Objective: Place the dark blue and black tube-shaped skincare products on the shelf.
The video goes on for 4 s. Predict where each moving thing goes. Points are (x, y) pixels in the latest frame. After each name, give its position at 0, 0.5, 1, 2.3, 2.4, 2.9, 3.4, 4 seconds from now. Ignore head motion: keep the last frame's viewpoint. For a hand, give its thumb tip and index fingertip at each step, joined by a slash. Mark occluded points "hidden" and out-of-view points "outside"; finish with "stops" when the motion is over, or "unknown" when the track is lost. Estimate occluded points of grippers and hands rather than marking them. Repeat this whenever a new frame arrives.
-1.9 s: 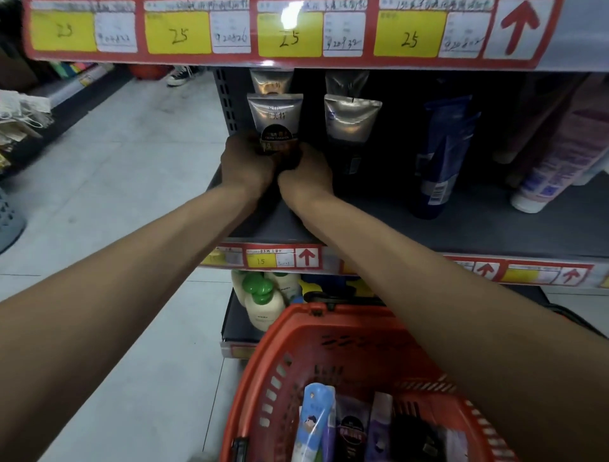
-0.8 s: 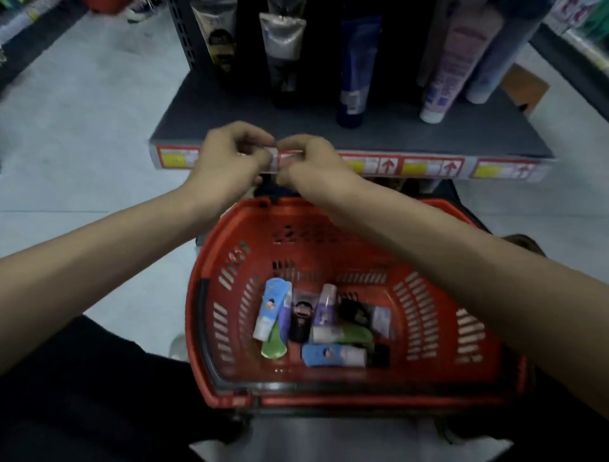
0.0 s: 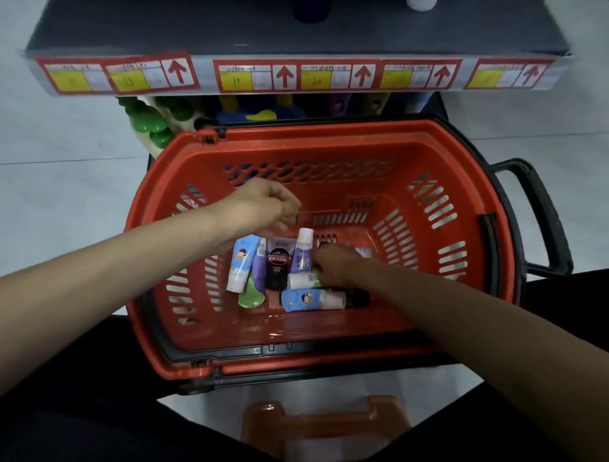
black and silver tube with red label: (278, 263) (273, 266) (278, 260) (264, 130) (244, 95) outside outside outside
left hand: (290, 205)/(299, 205) (274, 187)/(284, 190) (267, 190)/(279, 194) (255, 159)/(245, 120) (230, 123)/(215, 85) outside outside outside
right hand: (319, 275)/(321, 267) (279, 290)/(275, 240) (285, 270)/(279, 270) (269, 189)/(286, 141) (249, 154)/(264, 101) outside outside outside

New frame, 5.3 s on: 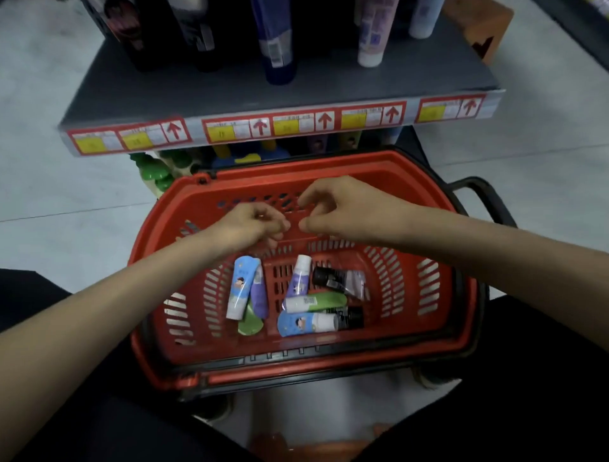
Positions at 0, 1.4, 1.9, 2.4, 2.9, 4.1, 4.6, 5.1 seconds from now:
black and silver tube with red label: (128, 25) (128, 25) (128, 25) (128, 25) (128, 25) (128, 25) (123, 7) (115, 0)
black and silver tube with blue-green label: (341, 281) (338, 273) (295, 191) (272, 143) (205, 90) (200, 23) (199, 34) (199, 34)
left hand: (283, 224)/(284, 225) (325, 276)/(330, 273) (266, 203)/(298, 210) (239, 168)/(274, 160) (176, 106)/(195, 98) (186, 75)/(179, 53) (130, 37)/(95, 32) (137, 28)/(101, 33)
right hand: (296, 223)/(297, 204) (381, 208)/(370, 190) (336, 237)/(345, 224) (263, 176)/(270, 161) (200, 135)/(201, 111) (197, 57)/(223, 38) (168, 86)/(170, 50) (187, 96)/(182, 59)

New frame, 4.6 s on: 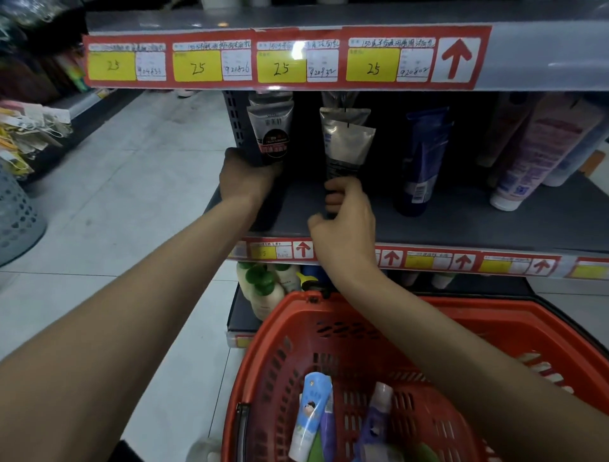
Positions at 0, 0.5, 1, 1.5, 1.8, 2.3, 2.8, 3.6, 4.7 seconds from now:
black and silver tube with orange label: outside outside outside outside outside outside outside (465, 351) (461, 296)
left hand: (283, 163)/(251, 154) (284, 153)/(249, 152) (297, 180)/(246, 166) (380, 267)/(352, 257) (426, 375)/(400, 358) outside outside (443, 384)/(442, 344) (452, 345)/(433, 300)
right hand: (317, 215)/(327, 184) (334, 226)/(337, 193) (340, 229)/(342, 197) (424, 260)/(425, 223) (488, 363)/(474, 323) outside/(471, 443) outside/(540, 452) (526, 380)/(536, 422) (473, 322)/(460, 284)

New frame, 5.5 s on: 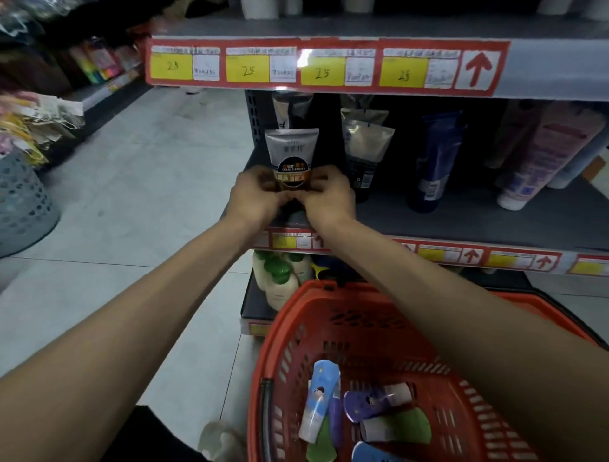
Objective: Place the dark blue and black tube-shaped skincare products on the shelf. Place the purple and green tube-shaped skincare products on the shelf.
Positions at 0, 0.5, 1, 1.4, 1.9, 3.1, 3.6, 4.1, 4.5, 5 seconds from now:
red shopping basket: (419, 391) (419, 391) (419, 391) (419, 391) (419, 391) (419, 391) (427, 422) outside outside outside
left hand: (305, 197)/(284, 181) (301, 189)/(287, 177) (292, 186)/(285, 173) (289, 185)/(276, 173) (287, 200)/(286, 184) (342, 393)/(340, 375) (320, 408)/(324, 386) (314, 446)/(309, 419) (355, 438)/(353, 417) (369, 429)/(369, 415)
right hand: (295, 194)/(306, 179) (303, 184)/(305, 172) (312, 180)/(308, 167) (308, 186)/(303, 171) (309, 210)/(310, 187) (521, 417)/(502, 394) outside outside outside outside

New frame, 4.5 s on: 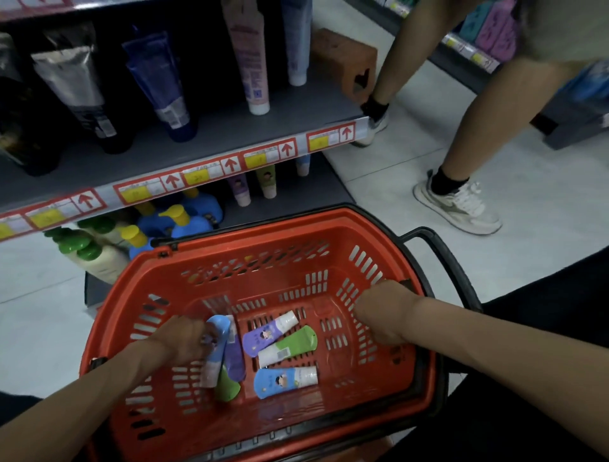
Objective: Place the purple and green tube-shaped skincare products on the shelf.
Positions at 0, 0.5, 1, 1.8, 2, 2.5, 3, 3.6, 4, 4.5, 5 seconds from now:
purple tube with white cap: (268, 333) (268, 333) (273, 331) (251, 308) (258, 256) (267, 180) (259, 211) (235, 202) (233, 200) stops
red shopping basket: (268, 338) (274, 335) (274, 335) (274, 335) (274, 335) (274, 335) (288, 343) (297, 353) stops
left hand: (212, 345)/(217, 332) (229, 333)/(231, 324) (271, 329)/(264, 326) (251, 294)/(231, 296) (248, 248)/(236, 258) (242, 203)/(236, 191) (238, 271)/(225, 245) (208, 226)/(219, 222) (202, 226)/(215, 220) (213, 234)/(221, 223) (249, 298)/(258, 282)
right hand: (368, 323)/(367, 314) (344, 314)/(340, 305) (346, 308)/(340, 301) (306, 284)/(295, 264) (273, 280)/(262, 243) (256, 197)/(258, 177) (260, 228)/(268, 215) (232, 213)/(240, 194) (226, 213)/(238, 194) (241, 209)/(270, 211) (265, 290)/(276, 282)

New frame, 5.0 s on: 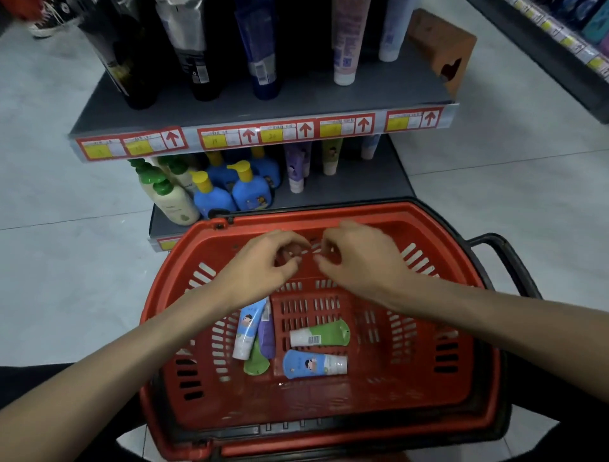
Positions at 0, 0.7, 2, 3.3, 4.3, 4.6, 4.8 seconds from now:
purple tube with white cap: (266, 331) (266, 327) (334, 170) (310, 167) stops
left hand: (299, 259)/(310, 247) (296, 250)/(306, 242) (286, 243)/(300, 241) (288, 249)/(305, 243) (283, 270)/(294, 268) (285, 273)/(297, 271) (285, 274)/(299, 273)
right hand: (316, 255)/(327, 251) (267, 335)/(278, 337) (342, 167)/(348, 175) (326, 182)/(327, 186) (328, 330)/(326, 320) (324, 342)/(327, 321) (319, 343)/(325, 326)

